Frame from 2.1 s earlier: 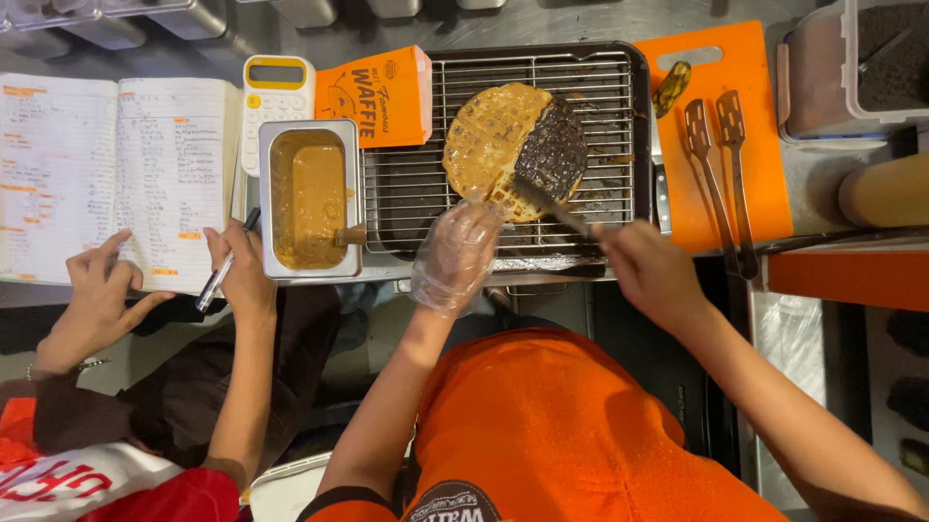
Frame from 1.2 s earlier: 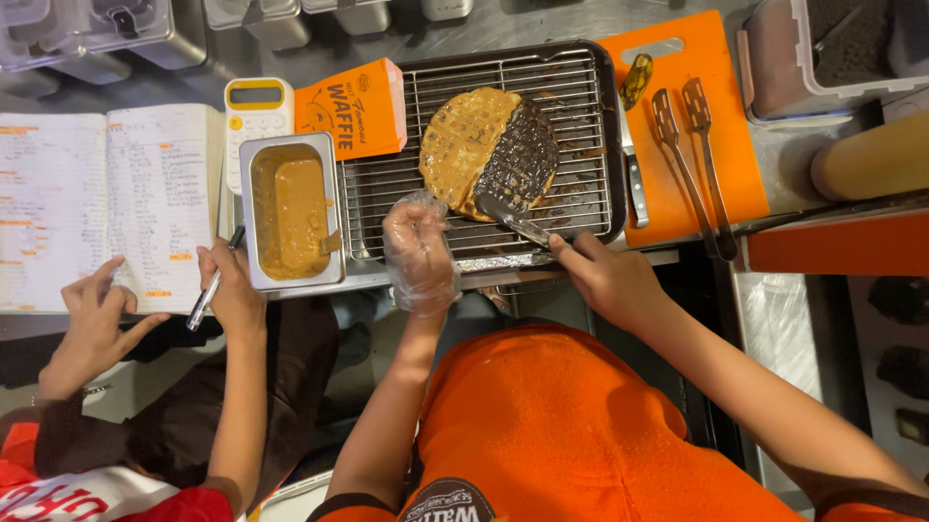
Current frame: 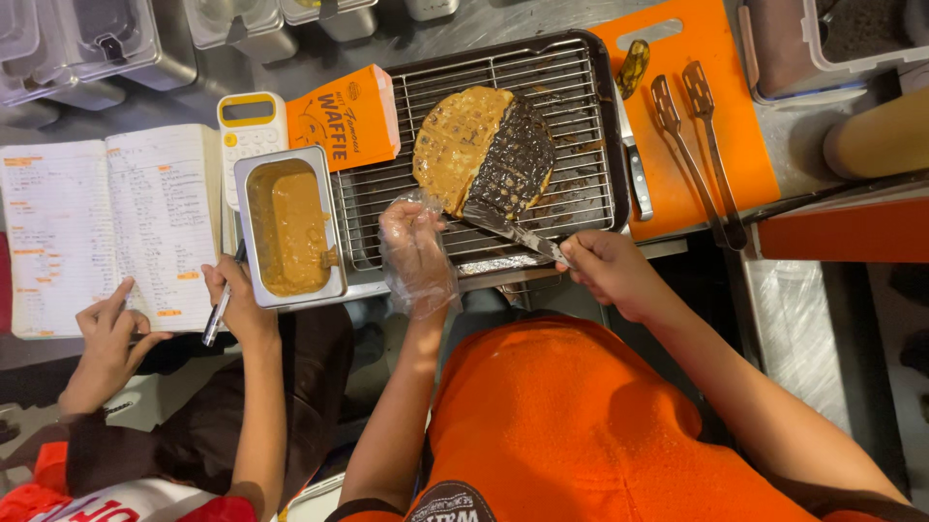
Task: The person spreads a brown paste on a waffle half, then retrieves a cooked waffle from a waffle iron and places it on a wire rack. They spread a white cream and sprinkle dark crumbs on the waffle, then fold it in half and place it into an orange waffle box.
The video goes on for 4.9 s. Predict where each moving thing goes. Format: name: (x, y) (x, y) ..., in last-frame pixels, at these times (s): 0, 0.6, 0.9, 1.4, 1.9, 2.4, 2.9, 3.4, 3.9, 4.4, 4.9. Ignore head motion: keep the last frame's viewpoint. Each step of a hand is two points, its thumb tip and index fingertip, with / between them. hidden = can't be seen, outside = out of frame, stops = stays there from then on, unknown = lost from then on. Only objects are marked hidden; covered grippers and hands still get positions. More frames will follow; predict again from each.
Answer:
waffle with peanut and chocolate spread: (483, 155) (483, 155) (483, 155) (483, 155) (483, 155) (493, 158) (528, 160) (537, 152) (538, 137) (509, 163) (509, 163)
metal spreading spatula: (525, 238) (528, 229) (525, 225) (579, 220) (586, 209) (593, 218) (661, 194) (678, 84) outside outside outside
left hand: (423, 213)/(419, 207) (423, 214)/(421, 205) (419, 215)/(422, 206) (422, 215)/(422, 207) (413, 182)/(397, 163) (388, 99)/(426, 120) (521, 121)/(498, 189) (533, 169)/(517, 120) (587, 156)/(536, 116) (453, 304)/(441, 270) (350, 313)/(332, 276)
right hand: (569, 248)/(564, 269) (569, 238)/(566, 260) (567, 235)/(569, 260) (630, 240)/(626, 265) (624, 241)/(631, 232) (632, 255)/(637, 243) (691, 231)/(702, 222) (715, 121)/(724, 124) outside (705, 25)/(712, 18) (666, 154)/(667, 165)

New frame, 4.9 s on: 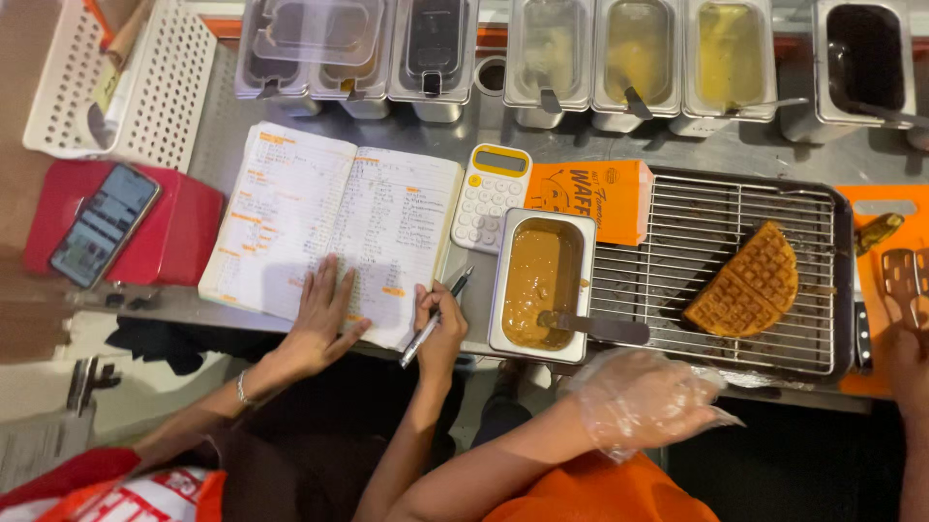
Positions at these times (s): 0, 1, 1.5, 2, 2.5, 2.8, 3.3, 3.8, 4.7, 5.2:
slotted metal tongs: (909, 297) (858, 397) (840, 430) (831, 410) (850, 473) (820, 425) outside outside outside (627, 492)
left hand: (562, 366)/(554, 323) (318, 388)/(312, 326) (692, 477)/(713, 476) (658, 470)/(679, 476) (689, 487)/(699, 484) (724, 503)/(726, 492) outside/(718, 520) outside (596, 465)/(571, 452) (521, 418)/(518, 413)
right hand: (894, 323)/(888, 334) (422, 286)/(432, 305) (423, 277)/(433, 295) (762, 393)/(776, 390) (889, 469)/(859, 444) (768, 464)/(783, 430) outside outside outside (635, 519)/(648, 482)

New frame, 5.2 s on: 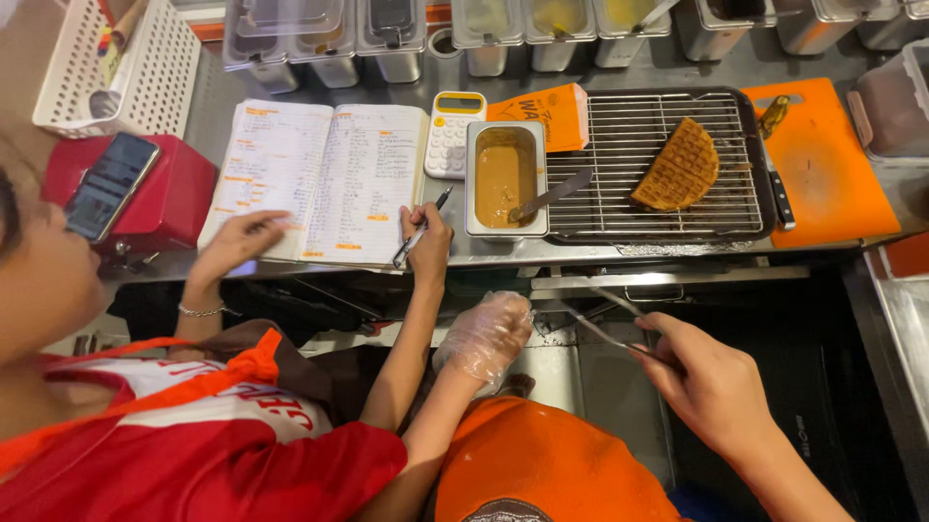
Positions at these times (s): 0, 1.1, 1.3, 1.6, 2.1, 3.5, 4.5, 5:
slotted metal tongs: (627, 331) (646, 293) (723, 299) outside outside hidden outside outside
left hand: (526, 321)/(523, 318) (544, 333)/(548, 324) (566, 354)/(545, 358) (650, 406)/(653, 396) outside outside outside outside
right hand: (639, 360)/(644, 321) (666, 330)/(683, 277) (729, 374)/(765, 333) outside outside unknown

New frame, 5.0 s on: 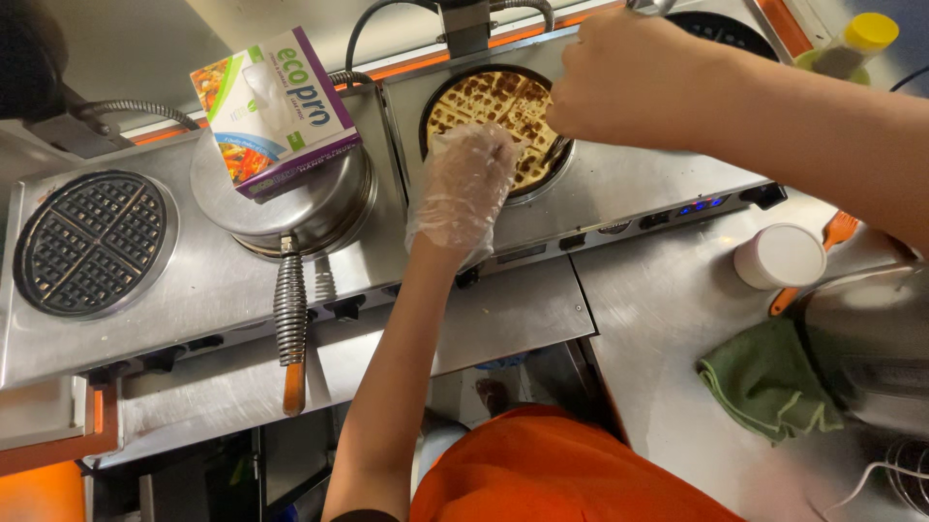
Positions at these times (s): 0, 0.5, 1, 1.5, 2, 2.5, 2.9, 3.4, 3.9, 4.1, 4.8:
slotted metal tongs: (560, 145) (578, 149) (543, 152) (544, 133) (562, 118) (556, 106) (541, 102) (547, 80) (551, 68) (560, 53) (602, 70)
plain round cooked waffle: (493, 128) (493, 128) (482, 159) (483, 148) (488, 124) (485, 119) (479, 140) (484, 103) (518, 69) (535, 84) (551, 51)
left hand: (514, 142)/(510, 160) (507, 168)/(502, 173) (536, 195)/(508, 181) (501, 167)/(485, 173) (525, 141)/(511, 130) (532, 133)/(505, 133) (515, 177)/(516, 158) (554, 156)/(466, 88) (502, 84)/(490, 78) (503, 83)/(485, 47) (507, 68)/(511, 64)
right hand: (621, 97)/(622, 107) (624, 103)/(608, 111) (593, 118)/(589, 121) (592, 122)/(594, 127) (623, 78)/(612, 78) (605, 64)/(598, 63) (617, 65)/(611, 66) (621, 28)/(613, 22) (574, 62)/(567, 44) (609, 54)/(605, 33) (625, 80)/(624, 47)

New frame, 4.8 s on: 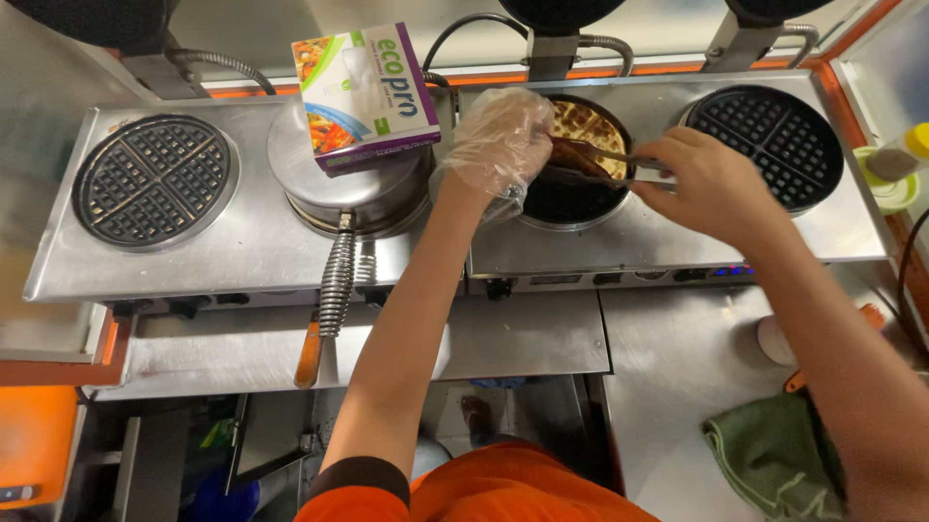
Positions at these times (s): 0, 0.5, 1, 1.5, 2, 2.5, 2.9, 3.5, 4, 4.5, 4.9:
slotted metal tongs: (617, 168) (725, 106) (284, 488) outside outside outside outside outside outside outside outside
plain round cooked waffle: (578, 142) (681, 81) (161, 458) outside outside outside outside outside outside outside outside
left hand: (535, 137)/(540, 135) (454, 171)/(499, 159) outside/(101, 427) outside outside outside outside outside outside outside outside
right hand: (634, 185)/(641, 156) (741, 151)/(753, 139) (298, 485)/(276, 476) outside outside outside outside outside outside outside outside

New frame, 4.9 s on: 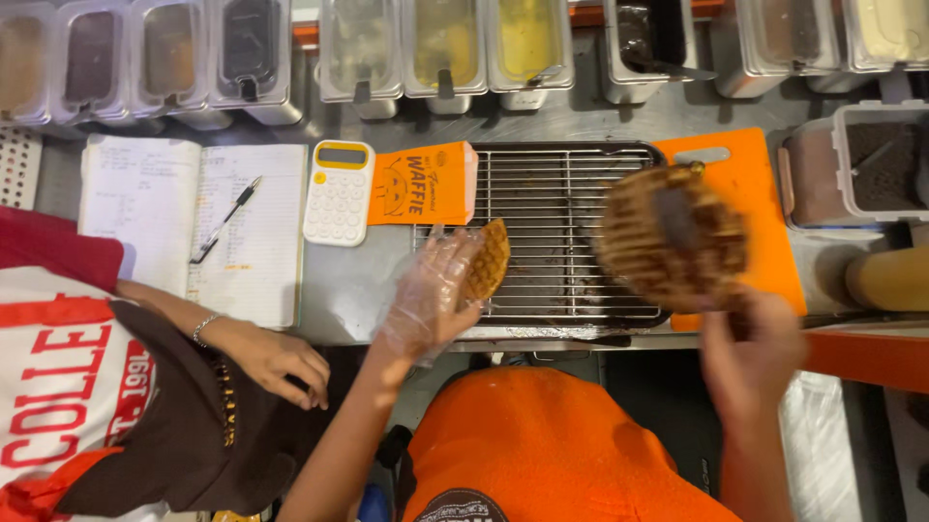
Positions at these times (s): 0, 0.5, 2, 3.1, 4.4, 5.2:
waffle with peanut and chocolate spread: (482, 264) (465, 259) (453, 271) stops
slotted metal tongs: (697, 264) (673, 264) (675, 302) (652, 302) (671, 282) (640, 294)
plain round cooked waffle: (671, 239) (643, 220) (562, 212) (564, 211) (555, 216) (546, 234)
left hand: (480, 303)/(473, 238) (451, 251)/(448, 226) (568, 187)/(579, 134) (609, 191)/(612, 135) (591, 264)/(628, 221) (590, 236)/(604, 176)
right hand: (717, 306)/(727, 302) (687, 304)/(696, 294) (690, 330)/(695, 315) (685, 325)/(683, 304) (700, 316)/(701, 300) (673, 305)/(671, 289)

